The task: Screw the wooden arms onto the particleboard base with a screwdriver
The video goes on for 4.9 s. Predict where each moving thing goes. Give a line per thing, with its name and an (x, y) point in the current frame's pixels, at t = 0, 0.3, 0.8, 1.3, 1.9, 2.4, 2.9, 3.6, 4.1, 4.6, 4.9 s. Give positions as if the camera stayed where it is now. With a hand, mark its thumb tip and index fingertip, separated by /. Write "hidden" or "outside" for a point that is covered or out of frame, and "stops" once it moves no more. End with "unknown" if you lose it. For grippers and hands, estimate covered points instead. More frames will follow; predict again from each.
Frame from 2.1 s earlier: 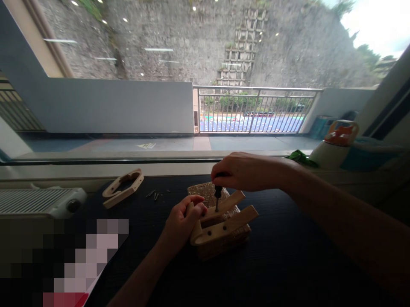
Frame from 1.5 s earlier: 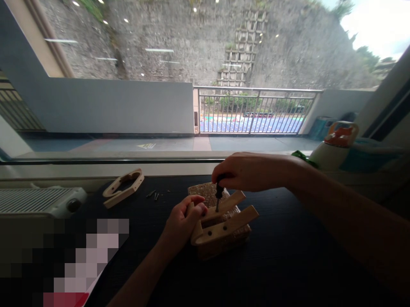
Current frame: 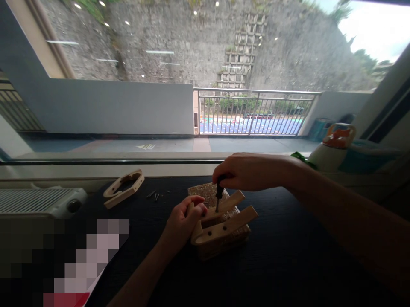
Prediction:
left hand: (204, 203)/(205, 201) (203, 204)/(205, 202) (203, 204)/(205, 202) (203, 204)/(206, 201) (203, 204)/(206, 202) (203, 204)/(206, 202) (203, 205)/(205, 202) (202, 203)/(201, 194) (197, 248)/(196, 200) (184, 202)/(194, 193) (182, 191)/(193, 196)
right hand: (223, 185)/(216, 189) (218, 184)/(218, 188) (220, 185)/(217, 190) (217, 186)/(221, 188) (214, 185)/(220, 188) (220, 186)/(217, 189) (217, 187)/(218, 185) (213, 181)/(218, 184) (223, 189)/(218, 191) (211, 188)/(214, 190) (223, 186)/(222, 192)

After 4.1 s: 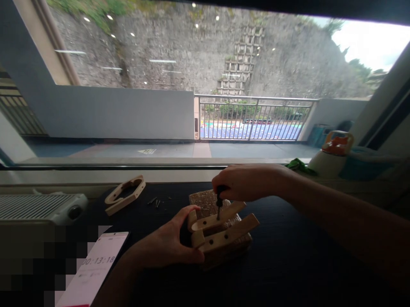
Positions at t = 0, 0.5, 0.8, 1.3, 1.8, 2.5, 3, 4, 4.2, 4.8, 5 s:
left hand: (200, 258)/(199, 207) (187, 210)/(196, 201) (185, 199)/(195, 203) (190, 203)/(200, 211) stops
right hand: (225, 198)/(220, 199) (213, 197)/(217, 198) (226, 194)/(224, 200) (222, 196)/(230, 200) (228, 199)/(226, 206) (225, 197)/(223, 204) (222, 194)/(225, 200) (228, 197)/(223, 202) (226, 199)/(222, 205) (227, 195)/(224, 198) (226, 197)/(225, 201)

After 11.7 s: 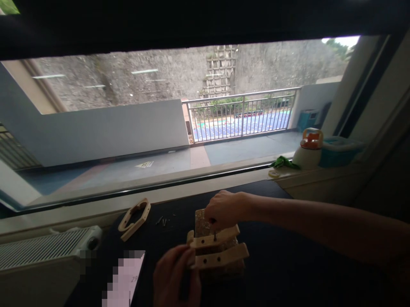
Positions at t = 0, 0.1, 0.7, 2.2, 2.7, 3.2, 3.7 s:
black-handled screwdriver: (213, 225) (214, 226) (214, 233) (216, 228) stops
left hand: (189, 260)/(185, 242) (188, 254)/(186, 238) (191, 241)/(195, 230) (194, 240)/(197, 235) stops
right hand: (215, 227)/(215, 224) (218, 228)/(215, 226) (213, 230)/(215, 227) (220, 226)/(219, 225) (215, 229)/(218, 224) (220, 225)/(221, 223) (223, 226)/(221, 229)

